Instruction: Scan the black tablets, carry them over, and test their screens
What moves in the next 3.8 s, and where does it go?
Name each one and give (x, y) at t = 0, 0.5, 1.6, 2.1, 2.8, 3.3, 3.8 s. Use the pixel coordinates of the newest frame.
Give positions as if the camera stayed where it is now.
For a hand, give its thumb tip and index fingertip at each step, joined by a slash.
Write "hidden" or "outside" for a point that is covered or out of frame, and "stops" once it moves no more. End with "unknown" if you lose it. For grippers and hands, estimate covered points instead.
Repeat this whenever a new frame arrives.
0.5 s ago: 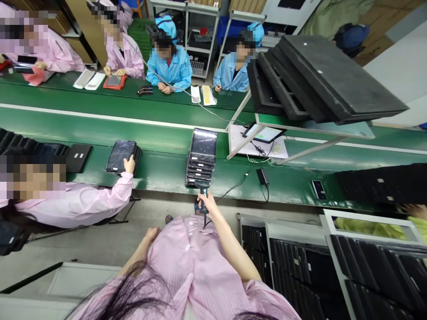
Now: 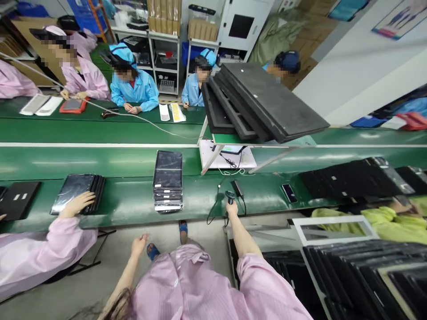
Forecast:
black handheld barcode scanner: (230, 199) (226, 190) (225, 195) stops
right hand: (224, 195)/(226, 198) (215, 191)/(216, 187) (172, 196)/(180, 182) (172, 200)/(179, 186) (172, 203)/(179, 188) (171, 204)/(179, 192) (170, 207)/(177, 194)

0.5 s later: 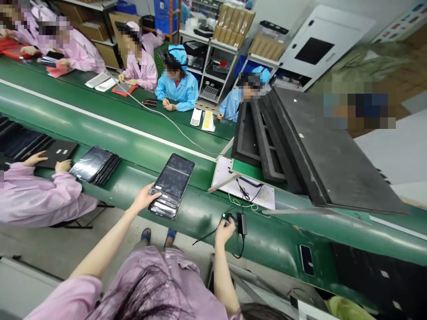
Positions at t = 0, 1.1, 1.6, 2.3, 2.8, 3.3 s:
left hand: (160, 193)/(157, 183) (158, 196)/(160, 184) (158, 200)/(160, 184) (158, 205)/(162, 188) (157, 206)/(160, 189) (155, 212)/(160, 191)
right hand: (214, 215)/(217, 210) (169, 200)/(182, 189) (167, 204)/(180, 193) (166, 207)/(179, 195) (166, 207)/(177, 199) (163, 210)/(176, 200)

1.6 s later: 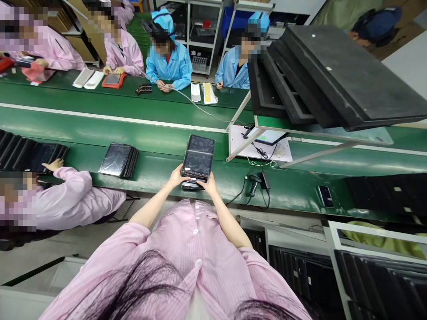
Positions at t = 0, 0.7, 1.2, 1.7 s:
left hand: (190, 178)/(186, 164) (190, 182)/(189, 166) (189, 183)/(188, 168) (189, 189)/(188, 170)
right hand: (198, 179)/(206, 167) (197, 182)/(206, 170) (197, 183)/(205, 173) (195, 185)/(203, 175)

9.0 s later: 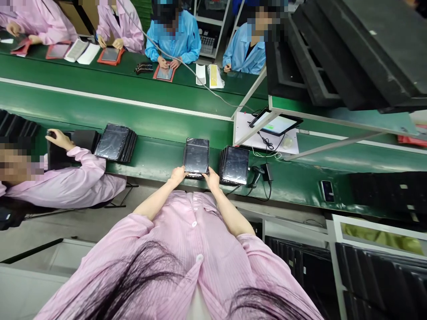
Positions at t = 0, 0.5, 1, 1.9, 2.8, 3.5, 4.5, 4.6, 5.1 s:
right hand: (203, 174)/(207, 167) (200, 177)/(206, 163) (201, 177)/(206, 168) (200, 178)/(205, 168) (199, 178)/(204, 170) (197, 178)/(202, 173) (195, 177)/(199, 175) (195, 177)/(199, 175) (197, 171)/(199, 173)

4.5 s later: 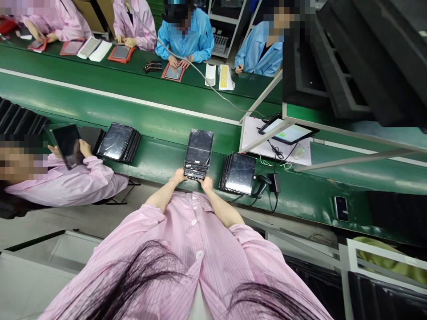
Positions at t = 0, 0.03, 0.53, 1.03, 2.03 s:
left hand: (187, 179)/(186, 172) (187, 179)/(186, 172) (193, 173)/(188, 172) unknown
right hand: (197, 181)/(202, 179) (197, 181)/(202, 179) (199, 175)/(201, 177) (213, 160)/(203, 166) (204, 157)/(205, 159)

